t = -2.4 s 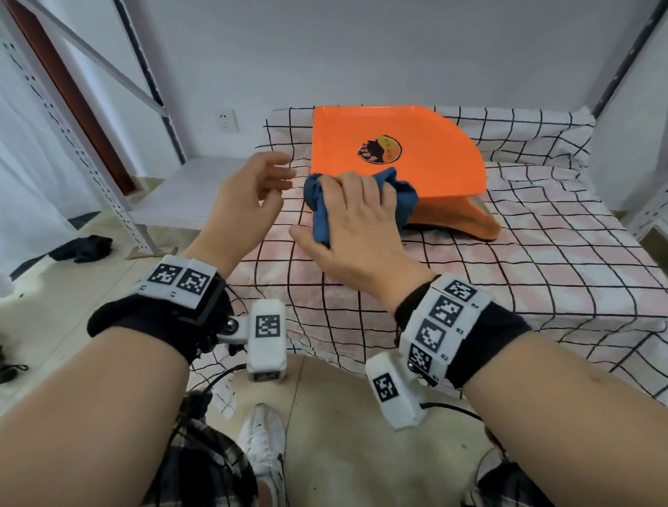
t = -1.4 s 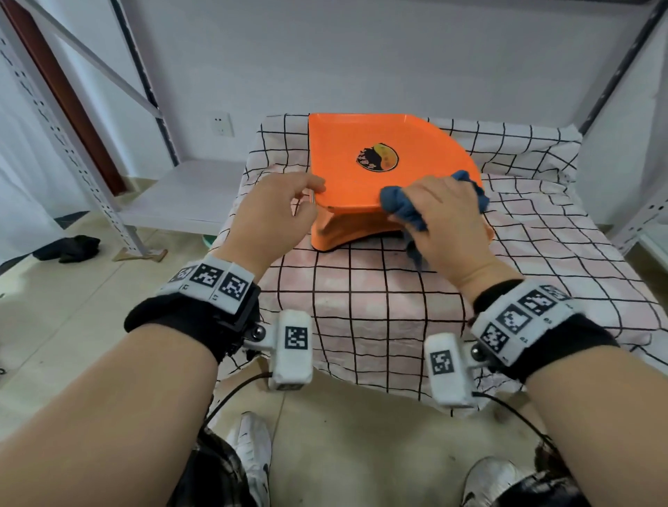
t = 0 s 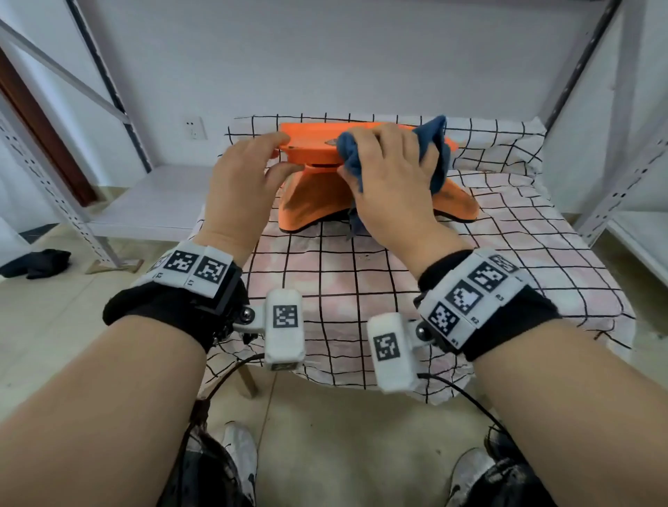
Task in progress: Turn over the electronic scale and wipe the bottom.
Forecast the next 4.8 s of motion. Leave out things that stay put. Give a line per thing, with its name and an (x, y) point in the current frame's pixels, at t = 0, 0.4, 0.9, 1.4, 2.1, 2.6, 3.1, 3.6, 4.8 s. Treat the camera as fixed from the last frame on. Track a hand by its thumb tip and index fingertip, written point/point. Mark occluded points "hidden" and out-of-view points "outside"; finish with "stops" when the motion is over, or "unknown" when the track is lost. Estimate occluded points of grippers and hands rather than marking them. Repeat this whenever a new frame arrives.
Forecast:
orange electronic scale: (371, 178) (366, 175) (361, 176) (375, 175) (374, 170) (383, 171) stops
blue cleaning cloth: (392, 162) (399, 164) (397, 169) (341, 164) (395, 153) (365, 159) (367, 159) (363, 160) (438, 152)
left hand: (297, 160)/(285, 136) (283, 157)/(289, 137) (290, 149)/(300, 143) (289, 148)/(303, 151) (303, 135)/(308, 137) (305, 141)/(316, 134) (304, 140)/(315, 133) (302, 140)/(313, 133) (322, 126)/(325, 124)
right hand: (346, 166)/(352, 135) (358, 155)/(369, 149) (358, 157)/(372, 151) (298, 145)/(322, 136) (352, 134)/(371, 126) (334, 146)/(335, 137) (329, 144)/(338, 139) (328, 148)/(334, 138) (407, 132)/(419, 129)

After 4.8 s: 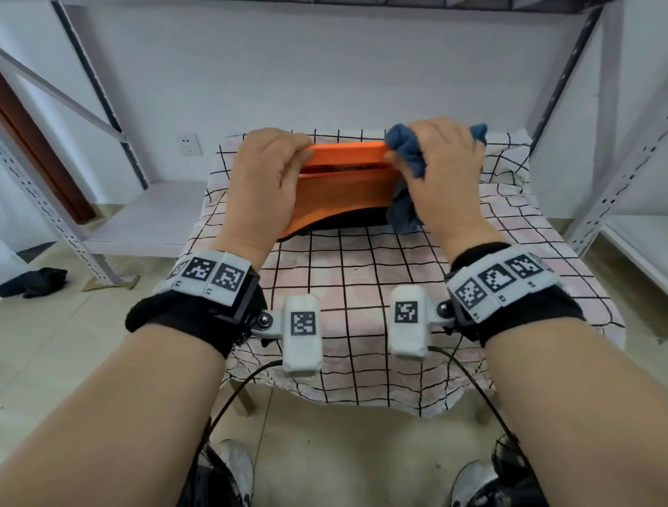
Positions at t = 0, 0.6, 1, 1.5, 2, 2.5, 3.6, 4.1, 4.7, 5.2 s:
orange electronic scale: (367, 186) (365, 183) (356, 195) (347, 199) (336, 193) (334, 202) (350, 178) (370, 156) (364, 158) (363, 153)
blue cleaning cloth: (420, 167) (435, 164) (432, 193) (362, 250) (298, 239) (358, 239) (438, 185) (400, 242) (366, 248) (361, 238)
left hand: (304, 146)/(308, 144) (305, 141)/(308, 139) (324, 192)/(327, 187) (316, 244)/(289, 187) (239, 243)/(247, 222) (239, 192)/(252, 196) (277, 142)/(278, 144) (289, 102)/(292, 106) (287, 104)/(288, 99) (296, 198)/(249, 202)
right hand: (387, 150)/(400, 145) (448, 117)/(445, 135) (443, 147)/(436, 157) (342, 205)/(347, 211) (265, 195)/(275, 209) (340, 245)/(321, 244) (436, 133)/(465, 131) (373, 205)/(399, 198) (373, 187)/(380, 206) (363, 183)/(378, 197)

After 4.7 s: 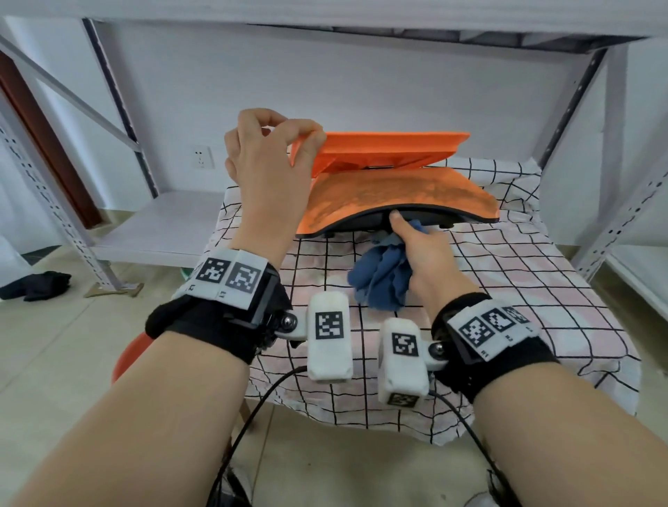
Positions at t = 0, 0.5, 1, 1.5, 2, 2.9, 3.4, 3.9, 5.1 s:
orange electronic scale: (388, 183) (385, 177) (385, 183) (385, 171) (382, 160) (377, 161) (380, 163) (377, 163) (371, 159)
blue cleaning cloth: (384, 270) (378, 260) (383, 267) (384, 264) (488, 232) (470, 184) (470, 206) (473, 198) (454, 195)
left hand: (319, 130)/(320, 125) (321, 219)/(270, 219) (324, 227)/(322, 228) (331, 216)/(328, 215) (333, 187)/(320, 198) (338, 189)/(330, 205) (339, 187)/(319, 204) (334, 188)/(308, 204) (332, 184)/(304, 201)
right hand: (393, 210)/(399, 229) (383, 206)/(397, 220) (385, 212)/(393, 225) (386, 204)/(395, 220) (506, 202)/(547, 190) (435, 205)/(467, 166) (466, 216)/(490, 170) (459, 221)/(482, 174) (434, 212)/(451, 169)

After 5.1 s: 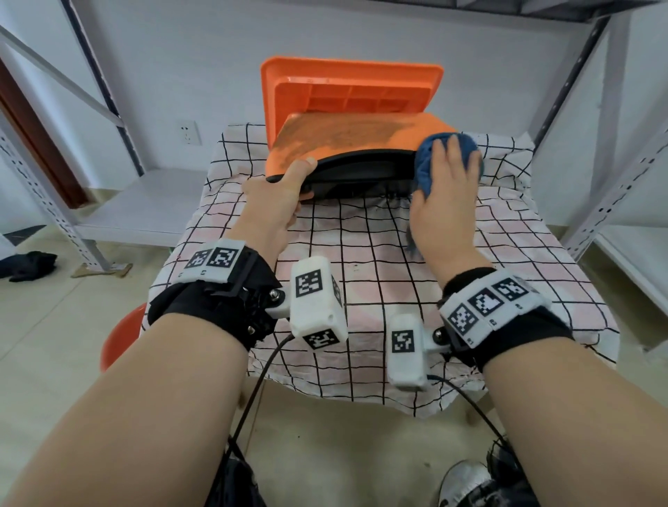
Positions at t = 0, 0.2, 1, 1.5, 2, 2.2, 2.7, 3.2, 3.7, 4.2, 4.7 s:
blue cleaning cloth: (440, 167) (421, 175) (453, 165) (450, 165) (461, 158) (408, 156) (446, 151) (445, 161) (461, 154) (430, 155) (387, 158)
left hand: (313, 154)/(287, 174) (312, 154)/(287, 173) (312, 153)/(300, 173) (311, 163)/(277, 197) (308, 163)/(265, 201) (305, 161)/(262, 200) (305, 168)/(279, 204) (309, 165)/(282, 203) (308, 159)/(279, 197) (303, 161)/(277, 194) (305, 164)/(273, 204)
right hand: (420, 186)/(439, 140) (394, 186)/(421, 140) (416, 176)/(454, 134) (414, 179)/(445, 128) (442, 173)/(441, 143) (392, 159)/(380, 139) (436, 157)/(445, 123) (438, 161)/(438, 125) (448, 181)/(457, 131) (425, 170)/(420, 125) (383, 175)/(377, 127)

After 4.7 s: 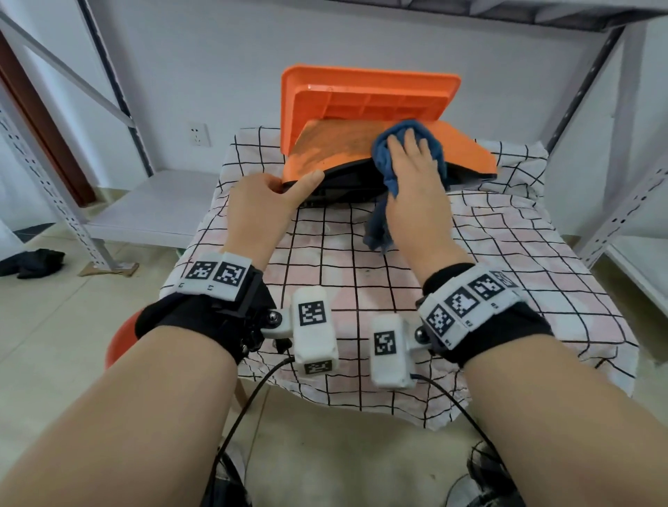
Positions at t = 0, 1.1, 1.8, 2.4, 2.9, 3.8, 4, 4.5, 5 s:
blue cleaning cloth: (403, 165) (403, 160) (435, 159) (458, 174) (448, 164) (384, 162) (381, 172) (377, 169) (442, 166)
left hand: (322, 170)/(287, 208) (321, 171)/(304, 199) (324, 170)/(300, 204) (323, 181)/(299, 205) (322, 177)/(302, 200) (325, 176)/(295, 205) (325, 177)/(296, 203) (324, 180)/(294, 210) (325, 176)/(298, 204)
right hand: (398, 182)/(393, 133) (398, 172)/(386, 127) (436, 168)/(424, 128) (464, 167)/(453, 145) (447, 167)/(434, 136) (382, 174)/(366, 134) (383, 167)/(366, 134) (367, 192)/(356, 140) (415, 186)/(422, 133)

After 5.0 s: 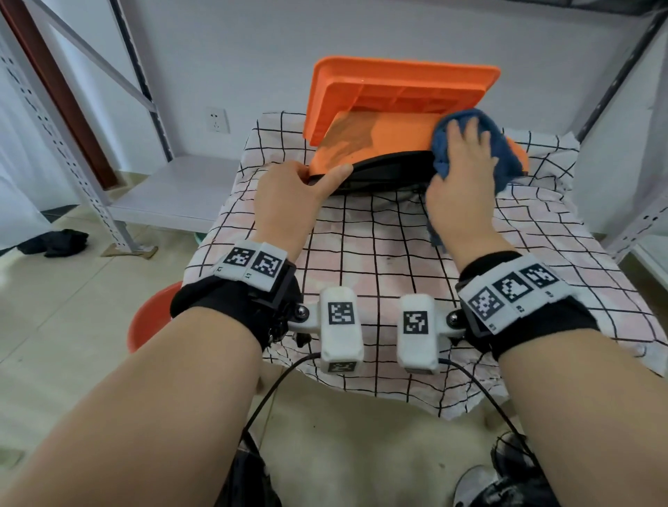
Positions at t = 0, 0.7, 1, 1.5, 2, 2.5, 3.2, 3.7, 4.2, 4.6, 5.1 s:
blue cleaning cloth: (472, 153) (411, 148) (478, 157) (433, 147) (464, 174) (419, 189) (462, 172) (419, 203) (410, 195) (418, 140) (385, 149)
left hand: (353, 160)/(323, 188) (352, 158)/(318, 182) (352, 156)/(322, 182) (348, 161)/(324, 176) (349, 166)/(323, 183) (353, 159)/(325, 179) (354, 160)/(327, 183) (351, 161)/(325, 181) (351, 162)/(325, 182) (348, 170)/(322, 187) (343, 180)/(321, 186)
right hand: (443, 173)/(452, 118) (393, 175)/(389, 121) (470, 167)/(466, 116) (435, 158)/(418, 107) (465, 176)/(489, 136) (427, 182)/(413, 154) (490, 152)/(470, 131) (436, 172)/(415, 151) (443, 166)/(435, 151) (419, 155)/(424, 122) (382, 149)/(376, 112)

